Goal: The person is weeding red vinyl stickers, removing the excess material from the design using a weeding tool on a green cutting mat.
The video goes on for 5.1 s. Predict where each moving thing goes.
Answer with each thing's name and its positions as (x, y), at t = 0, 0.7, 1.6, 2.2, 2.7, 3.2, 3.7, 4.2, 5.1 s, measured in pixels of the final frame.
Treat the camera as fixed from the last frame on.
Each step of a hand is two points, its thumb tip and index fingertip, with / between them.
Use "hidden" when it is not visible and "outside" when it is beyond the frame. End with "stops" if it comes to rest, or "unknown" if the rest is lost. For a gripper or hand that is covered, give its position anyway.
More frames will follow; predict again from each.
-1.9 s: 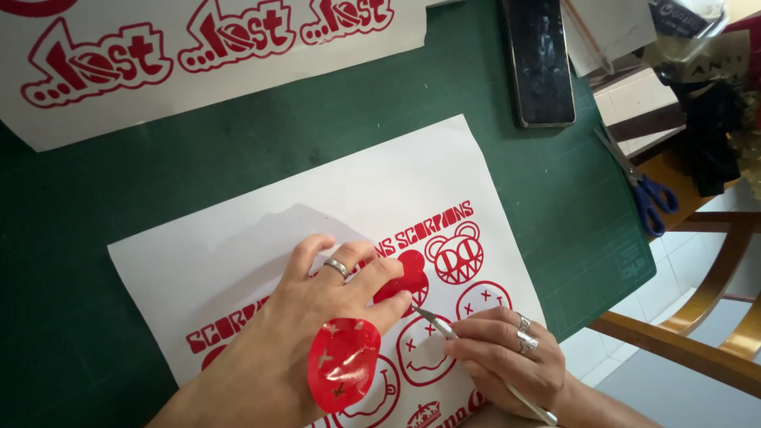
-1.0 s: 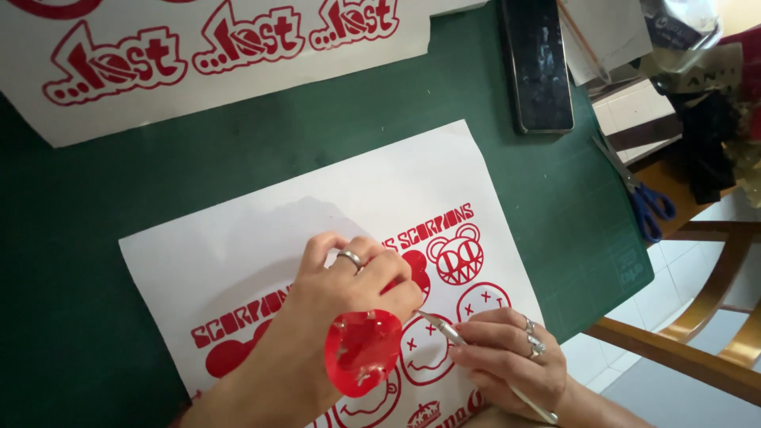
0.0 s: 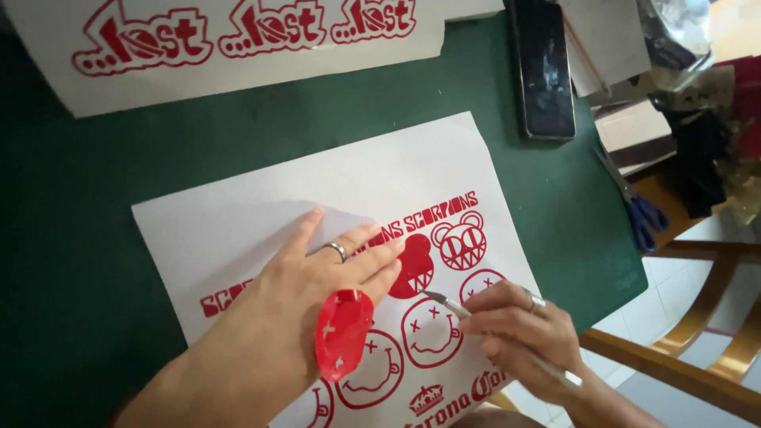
silver craft knife: (504, 339) (469, 374) stops
white sheet with red bear and smiley stickers: (354, 282) (349, 317) (357, 326) (356, 335) (354, 332) (352, 331) (353, 330) (352, 325) (357, 327)
round red vinyl scrap: (342, 334) (304, 308) (312, 323) (343, 337) (335, 330) (336, 327) (329, 329) (322, 326) (319, 334)
left hand: (365, 310)/(405, 268) (351, 256)/(312, 197) (347, 231)/(327, 201) (372, 226)/(342, 204) (370, 226)/(332, 205) (357, 217)/(327, 216) (356, 217)/(326, 213) (351, 223)/(327, 209) (358, 229)/(334, 212)
right hand: (486, 336)/(467, 327) (449, 397)/(441, 365) (449, 405)/(445, 363) (448, 394)/(437, 356) (456, 397)/(439, 354) (455, 390)/(438, 351) (449, 392)/(436, 353) (448, 391)/(435, 347) (459, 393)/(442, 348)

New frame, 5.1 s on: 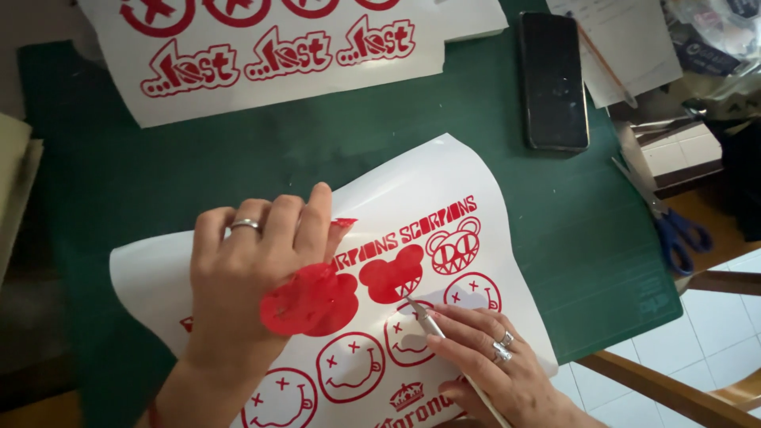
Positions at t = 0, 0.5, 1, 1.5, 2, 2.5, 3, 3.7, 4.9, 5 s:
silver craft knife: (458, 363) (484, 353) (476, 344) (471, 340) (471, 339) (473, 342) (471, 340) (475, 341) (494, 318) (494, 319)
round red vinyl scrap: (300, 300) (299, 302) (301, 301) (307, 301) (353, 331) (351, 326) (352, 327) (348, 324) (360, 316) (357, 316)
left hand: (342, 211)/(322, 195) (340, 217)/(321, 198) (335, 207)/(318, 204) (346, 218)/(335, 196) (384, 296)/(408, 264) (390, 294)/(409, 268) (394, 292)/(408, 268) (394, 288)/(410, 269) (398, 287)/(413, 268) (400, 289)/(414, 266)
right hand: (444, 385)/(429, 338) (468, 372)/(453, 327) (467, 342)/(448, 318) (457, 344)/(446, 312) (451, 337)/(440, 307) (458, 338)/(447, 312) (454, 334)/(444, 310) (461, 335)/(444, 312) (480, 310)/(461, 297) (481, 309)/(459, 299)

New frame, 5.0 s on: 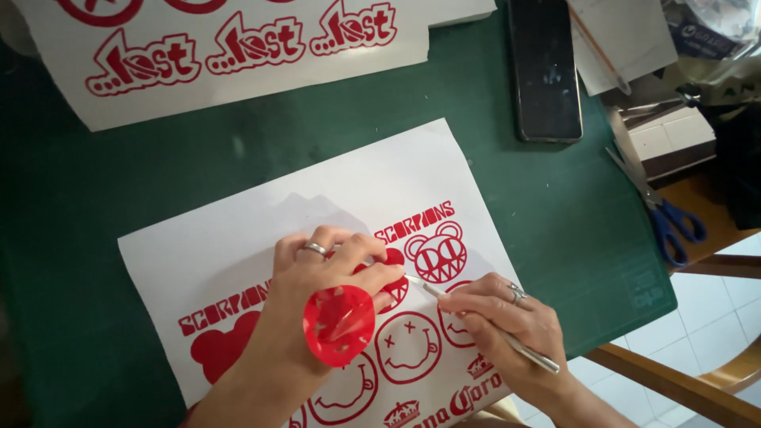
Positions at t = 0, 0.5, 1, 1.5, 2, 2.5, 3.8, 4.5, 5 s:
silver craft knife: (483, 323) (476, 328) (473, 328) (474, 329) (483, 333) (481, 334) (465, 331) (462, 328) (473, 326)
round red vinyl scrap: (339, 326) (327, 326) (325, 329) (331, 327) (332, 338) (311, 348) (334, 351) (343, 316) (326, 310)
left hand: (384, 295)/(397, 270) (378, 302)/(390, 273) (379, 296)/(390, 272) (376, 291)/(392, 257) (377, 293)/(393, 283) (355, 335)/(363, 263) (343, 341)/(386, 281) (367, 270)/(375, 269) (351, 284)/(370, 284)
right hand: (469, 313)/(446, 302) (462, 317)/(439, 307) (458, 318)/(437, 305) (460, 320)/(439, 308) (473, 321)/(448, 319) (468, 322)/(446, 317) (456, 329)/(441, 313) (450, 331)/(443, 312) (459, 320)/(450, 311)

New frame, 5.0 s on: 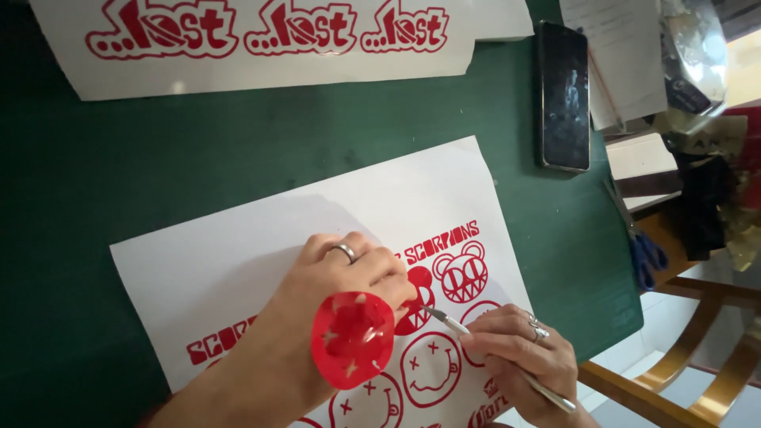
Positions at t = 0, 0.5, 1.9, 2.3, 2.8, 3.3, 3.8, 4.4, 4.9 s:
silver craft knife: (498, 358) (493, 355) (481, 371) (478, 370) (474, 367) (472, 364) (467, 374) (464, 374) (459, 376)
round red vinyl scrap: (353, 340) (355, 341) (353, 335) (354, 343) (348, 339) (349, 332) (342, 317) (336, 327) (336, 334)
left hand: (381, 312)/(401, 313) (386, 316)/(414, 301) (381, 312)/(375, 322) (383, 328)/(387, 319) (387, 304)/(390, 309) (386, 312)/(400, 292) (390, 295)/(375, 306) (369, 291)/(349, 313) (360, 299)/(368, 308)
right hand: (485, 351)/(473, 341) (475, 357)/(470, 334) (472, 365)/(458, 354) (473, 359)/(454, 352) (467, 357)/(449, 349) (457, 368)/(452, 339) (463, 372)/(444, 358) (456, 366)/(436, 356) (438, 375)/(436, 353)

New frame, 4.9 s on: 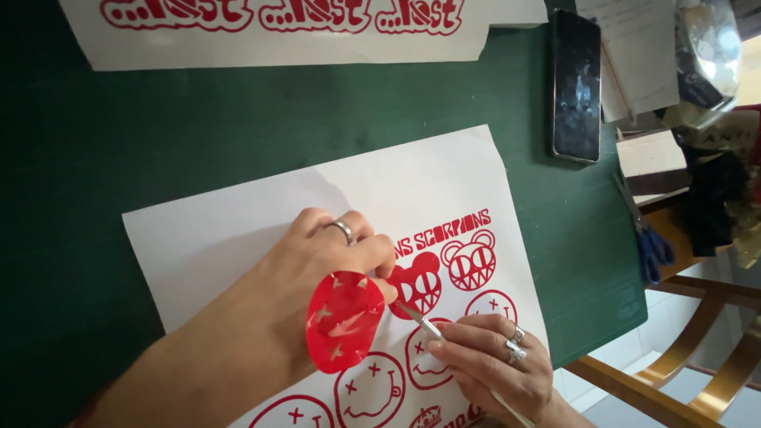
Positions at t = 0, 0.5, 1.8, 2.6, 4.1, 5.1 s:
silver craft knife: (466, 366) (468, 361) (493, 374) (463, 369) (503, 344) (503, 344)
round red vinyl scrap: (345, 321) (359, 324) (335, 289) (327, 292) (334, 323) (328, 305)
left hand: (369, 287)/(377, 297) (377, 286)/(379, 280) (395, 276)/(389, 282) (391, 275)/(373, 280) (411, 288)/(419, 238) (397, 264)/(404, 199)
right hand: (445, 365)/(443, 343) (455, 361)/(441, 340) (484, 354)/(469, 356) (424, 370)/(425, 352) (497, 340)/(472, 325) (505, 337)/(480, 321)

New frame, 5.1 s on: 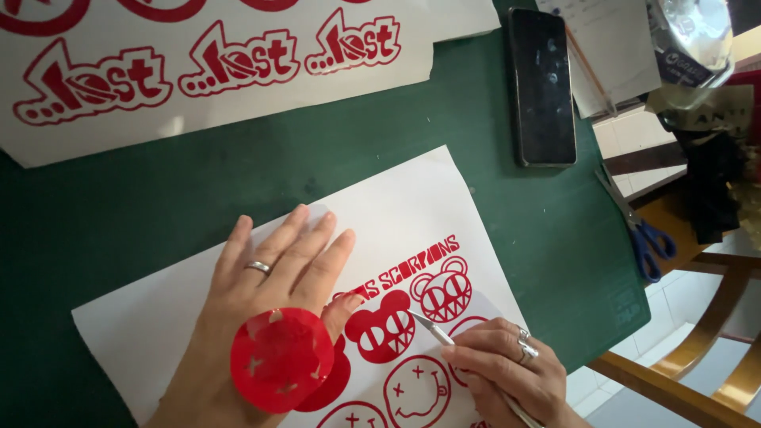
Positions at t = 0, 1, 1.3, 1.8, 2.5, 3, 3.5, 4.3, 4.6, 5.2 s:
round red vinyl scrap: (282, 359) (301, 385) (318, 398) (321, 399) (335, 402) (337, 392) (331, 381) (326, 377) (326, 375) (332, 376)
left hand: (354, 304)/(353, 236) (377, 296)/(382, 283) (378, 308)/(393, 304) (371, 310)/(392, 302) (393, 310)/(403, 306) (396, 301)/(407, 301) (387, 321)/(404, 299) (384, 308)/(402, 299) (389, 310)/(399, 303) (390, 293)/(400, 297)
right hand: (477, 364)/(452, 348) (466, 357)/(447, 345) (476, 349)/(452, 349) (475, 352)/(451, 343) (474, 358)/(451, 344) (470, 359)/(452, 342) (476, 352)/(454, 339) (470, 366)/(452, 343) (467, 362)/(453, 349) (470, 357)/(451, 343)

